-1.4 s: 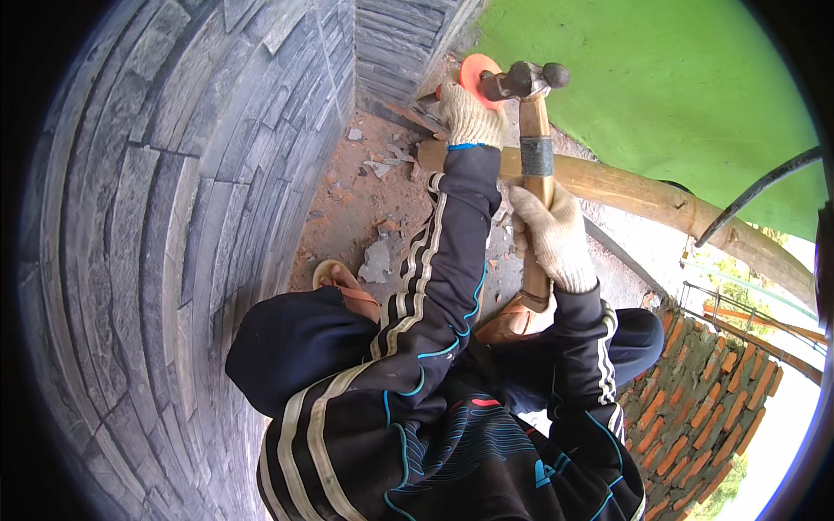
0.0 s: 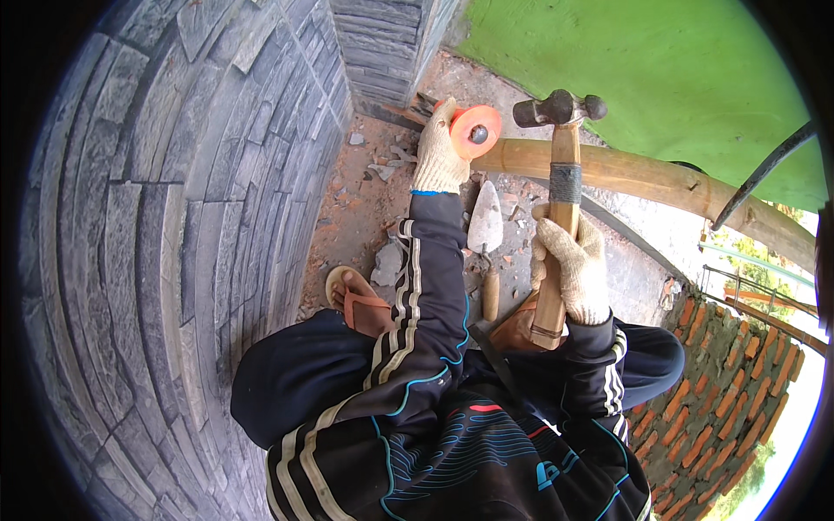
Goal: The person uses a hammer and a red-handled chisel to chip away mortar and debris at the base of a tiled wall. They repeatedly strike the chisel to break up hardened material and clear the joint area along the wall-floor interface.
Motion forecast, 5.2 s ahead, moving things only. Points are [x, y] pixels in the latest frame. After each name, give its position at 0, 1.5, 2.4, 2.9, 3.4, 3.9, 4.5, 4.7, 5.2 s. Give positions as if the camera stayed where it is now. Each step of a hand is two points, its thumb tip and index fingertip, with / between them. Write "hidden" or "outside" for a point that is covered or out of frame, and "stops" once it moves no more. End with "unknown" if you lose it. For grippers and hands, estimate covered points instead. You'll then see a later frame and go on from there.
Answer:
ball-peen hammer with taped wooden handle: [564, 182] [508, 196] [477, 206] [482, 238] [469, 243] [494, 215] [488, 225] [490, 227] [527, 217]
red-handled chisel with round hand guard: [464, 126] [469, 116] [447, 114] [428, 116] [433, 123] [462, 110] [454, 108] [484, 119] [486, 86]
left hand: [451, 102]/[458, 104] [460, 100]/[465, 97] [448, 104]/[451, 100] [426, 98]/[435, 98] [428, 97]/[441, 103] [461, 92]/[469, 103] [449, 87]/[457, 92] [482, 91]/[493, 99] [496, 76]/[489, 70]
right hand: [545, 224]/[540, 215] [477, 222]/[487, 213] [472, 233]/[481, 220] [475, 241]/[481, 226] [478, 238]/[480, 222] [488, 243]/[499, 233] [481, 252]/[493, 243] [479, 256]/[489, 245] [504, 242]/[511, 238]

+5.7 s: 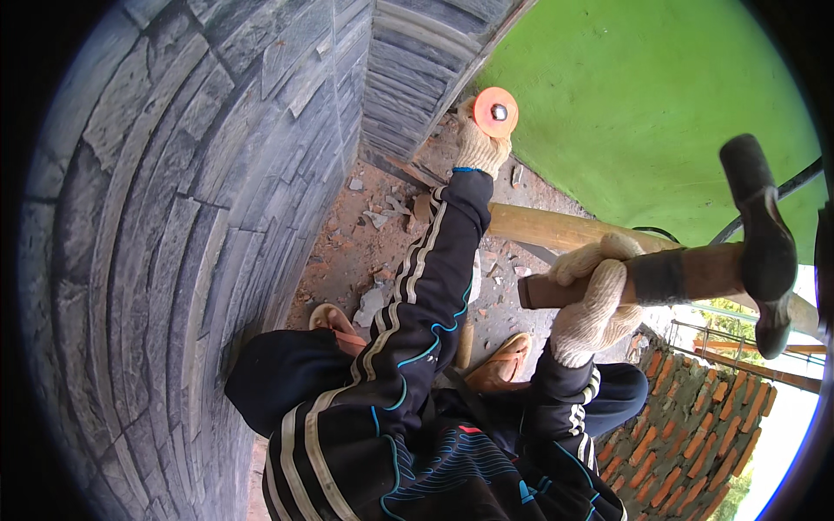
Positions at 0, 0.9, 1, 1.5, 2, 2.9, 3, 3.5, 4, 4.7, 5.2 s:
ball-peen hammer with taped wooden handle: [665, 276] [557, 144] [540, 140] [545, 134] [532, 133] [576, 166] [577, 169] [536, 213] [541, 289] [588, 294] [520, 214]
red-handled chisel with round hand guard: [490, 113] [506, 101] [460, 96] [486, 90] [462, 88] [477, 117] [477, 120] [465, 160] [465, 160] [472, 155] [452, 130]
left hand: [475, 101]/[478, 97] [524, 91]/[520, 78] [471, 94]/[462, 80] [505, 97]/[492, 78] [482, 97]/[468, 79] [486, 123]/[472, 100] [486, 120]/[476, 102] [464, 138]/[475, 138] [471, 156]/[468, 145] [467, 144]/[457, 140] [463, 129]/[443, 110]
right hand: [594, 261]/[595, 234] [539, 159]/[536, 173] [516, 160]/[513, 171] [527, 154]/[529, 174] [515, 154]/[513, 170] [557, 191]/[546, 196] [560, 195]/[549, 199] [531, 252]/[533, 257] [542, 339]/[541, 333] [560, 325]/[557, 309] [491, 233]/[487, 235]

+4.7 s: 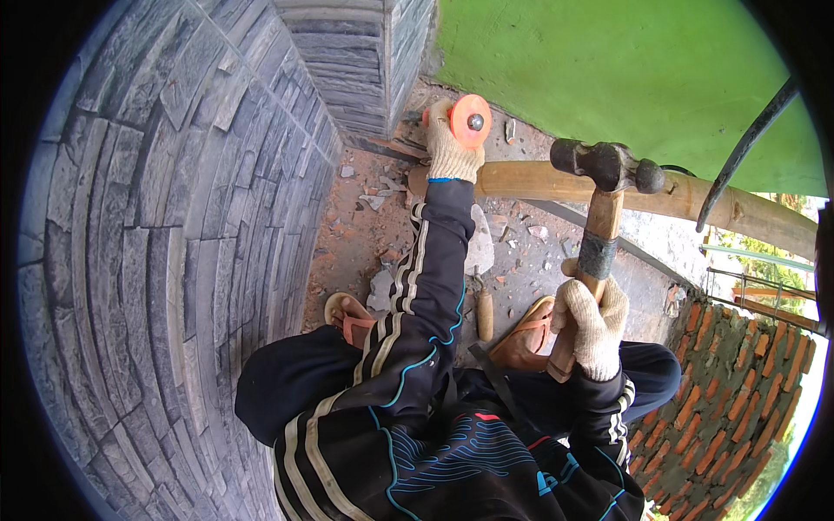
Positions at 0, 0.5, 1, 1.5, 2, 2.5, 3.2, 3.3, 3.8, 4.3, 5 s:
ball-peen hammer with taped wooden handle: [598, 247] [507, 169] [500, 168] [505, 168] [514, 169] [557, 188] [568, 175] [627, 181] [652, 184] [645, 179] [598, 192]
red-handled chisel with round hand guard: [461, 120] [436, 99] [448, 96] [456, 107] [456, 111] [464, 114] [471, 112] [459, 106] [461, 98] [470, 104] [447, 106]
left hand: [453, 109]/[443, 108] [447, 95]/[424, 81] [456, 94]/[444, 88] [476, 104]/[462, 87] [473, 104]/[470, 94] [447, 100]/[443, 104] [452, 99]/[459, 98] [441, 95]/[448, 97] [439, 85]/[449, 87] [460, 91]/[468, 93] [435, 92]/[429, 98]
right hand: [570, 286]/[567, 268] [478, 195]/[477, 198] [482, 186]/[483, 196] [482, 187]/[481, 203] [495, 186]/[494, 202] [542, 208]/[526, 207] [544, 189]/[532, 190] [597, 185]/[581, 177] [619, 179]/[600, 175] [612, 174]/[594, 170] [569, 207]/[560, 201]

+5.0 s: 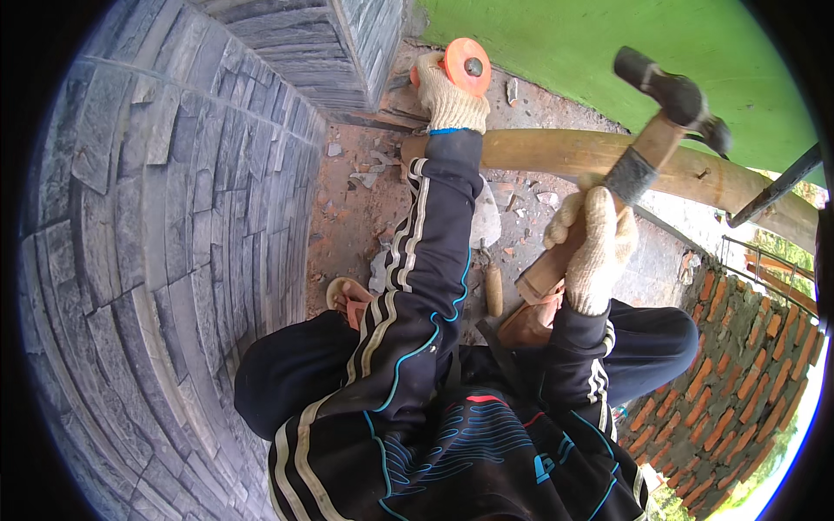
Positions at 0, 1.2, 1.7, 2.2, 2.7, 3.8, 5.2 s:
ball-peen hammer with taped wooden handle: [629, 176] [589, 169] [578, 172] [585, 187] [519, 176] [562, 175] [523, 183]
red-handled chisel with round hand guard: [455, 69] [464, 76] [464, 93] [464, 99] [458, 84] [459, 84] [451, 93]
left hand: [440, 54]/[434, 61] [448, 50]/[447, 57] [450, 73]/[450, 75] [456, 84]/[451, 86] [488, 85]/[483, 74] [442, 64]/[445, 68] [465, 83]/[461, 82]
right hand: [597, 192]/[585, 182] [553, 168]/[539, 181] [547, 190]/[542, 196] [550, 208]/[542, 213] [486, 195]/[486, 205] [530, 194]/[525, 207] [494, 213]/[498, 220]

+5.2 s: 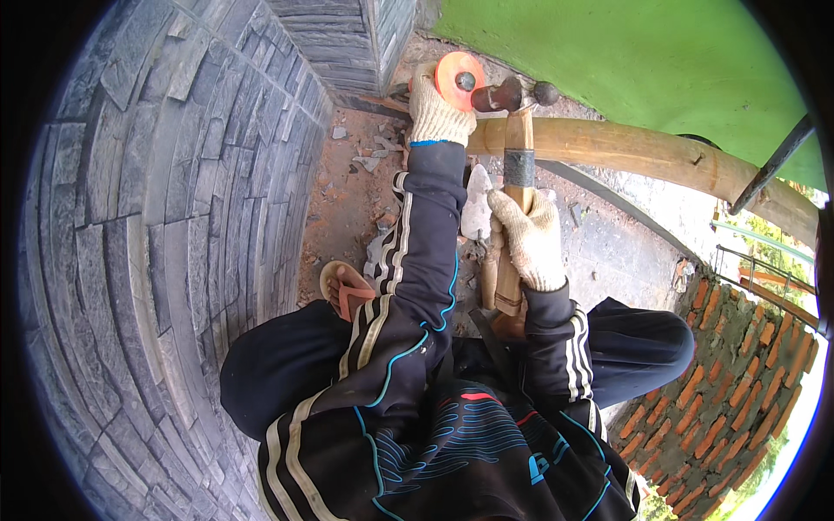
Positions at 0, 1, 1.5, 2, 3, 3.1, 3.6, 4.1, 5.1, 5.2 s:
ball-peen hammer with taped wooden handle: [519, 167] [521, 236] [531, 281] [550, 251] [580, 192] [518, 167] [569, 173] [528, 197] [550, 213] [526, 198]
red-handled chisel with round hand guard: [451, 82] [454, 96] [489, 113] [435, 110] [463, 67] [464, 68] [460, 90] [450, 113] [455, 106] [452, 106]
left hand: [465, 73]/[461, 72] [447, 77]/[464, 80] [495, 108]/[501, 106] [424, 89]/[435, 89] [455, 58]/[460, 51] [447, 53]/[463, 50] [447, 68]/[452, 76] [448, 86]/[449, 103] [449, 84]/[451, 86] [443, 77]/[450, 81]
right hand: [489, 194]/[493, 203] [527, 288]/[536, 278] [542, 322]/[555, 314] [539, 299]/[553, 293] [526, 199]/[533, 196] [500, 192]/[505, 195] [529, 175]/[525, 180] [497, 204]/[497, 202] [506, 202]/[502, 204] [488, 200]/[484, 201]

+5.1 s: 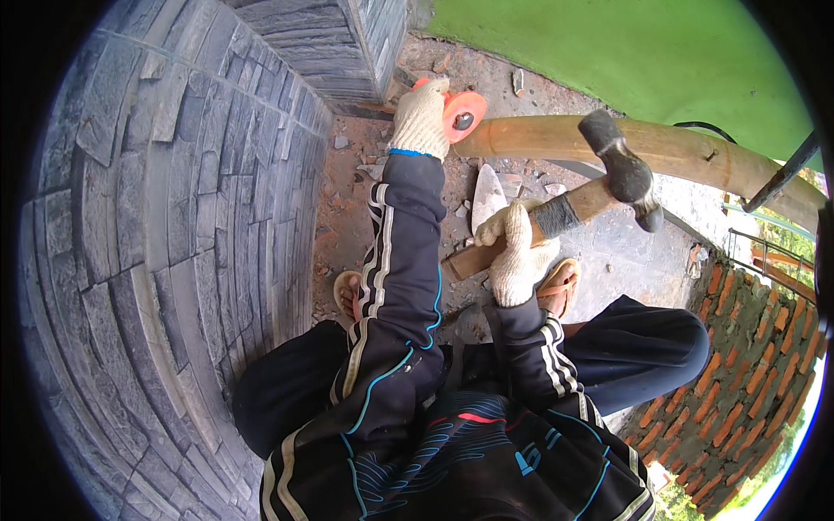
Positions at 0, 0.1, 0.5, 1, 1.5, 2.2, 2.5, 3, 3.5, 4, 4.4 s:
ball-peen hammer with taped wooden handle: [556, 215] [530, 201] [540, 207] [591, 207] [537, 198] [541, 207] [585, 210] [605, 199] [581, 194] [586, 208] [566, 178]
red-handled chisel with round hand guard: [450, 108] [446, 109] [447, 85] [453, 86] [449, 88] [452, 91] [457, 82] [462, 73] [462, 89] [450, 84] [452, 89]
left hand: [441, 86]/[443, 87] [434, 80]/[442, 83] [459, 100]/[448, 71] [463, 98]/[457, 72] [457, 101]/[449, 70] [450, 66]/[444, 67] [468, 96]/[459, 66] [472, 84]/[465, 65] [475, 86]/[453, 74] [462, 97]/[443, 75] [461, 99]/[445, 76]
right hand: [510, 208]/[506, 209] [492, 206]/[488, 207] [494, 208]/[492, 204] [543, 196]/[531, 195] [500, 204]/[501, 206] [507, 215]/[501, 217] [529, 196]/[523, 196] [528, 174]/[525, 187] [538, 200]/[537, 200] [542, 197]/[532, 206] [527, 180]/[520, 188]

